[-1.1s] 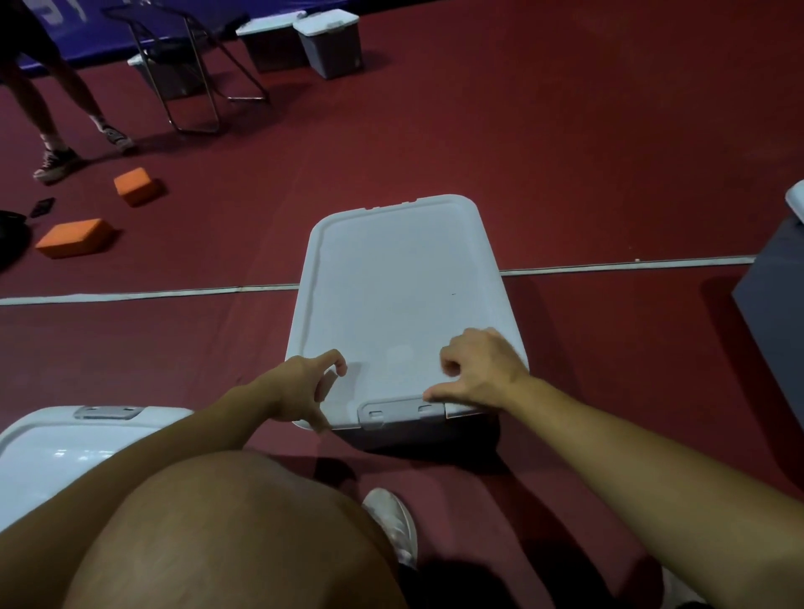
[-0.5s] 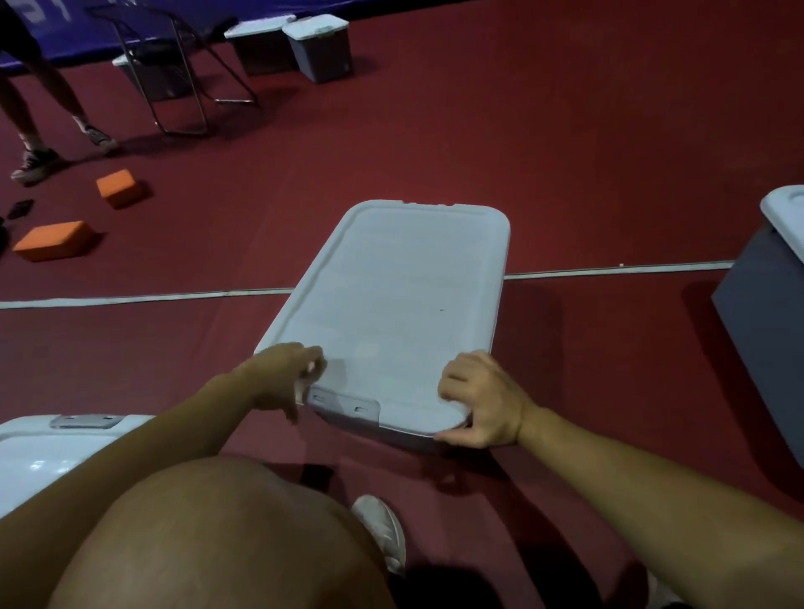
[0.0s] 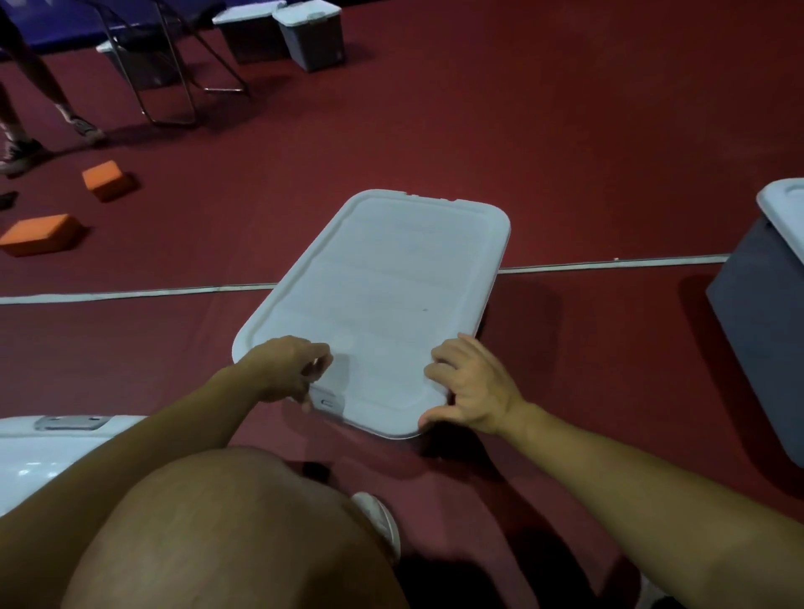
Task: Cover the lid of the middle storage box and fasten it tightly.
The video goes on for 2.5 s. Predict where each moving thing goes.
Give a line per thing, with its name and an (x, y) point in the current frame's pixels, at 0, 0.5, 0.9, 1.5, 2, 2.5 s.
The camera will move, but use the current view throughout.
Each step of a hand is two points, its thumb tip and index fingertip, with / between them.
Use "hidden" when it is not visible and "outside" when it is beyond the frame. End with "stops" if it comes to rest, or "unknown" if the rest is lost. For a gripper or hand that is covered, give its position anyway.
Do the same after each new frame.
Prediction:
gray storage box with white lid: (383, 308) (391, 311) (395, 334) (420, 340) (416, 335) (427, 300)
left hand: (304, 403)/(312, 374) (382, 375)/(360, 326) (372, 371)/(347, 326) (389, 371)/(363, 322) (383, 358)/(362, 313) (392, 312)/(380, 274)
right hand: (417, 418)/(435, 376) (441, 396)/(447, 350) (427, 419)/(445, 375) (453, 398)/(486, 372) (492, 303)/(538, 264) (502, 272)/(555, 236)

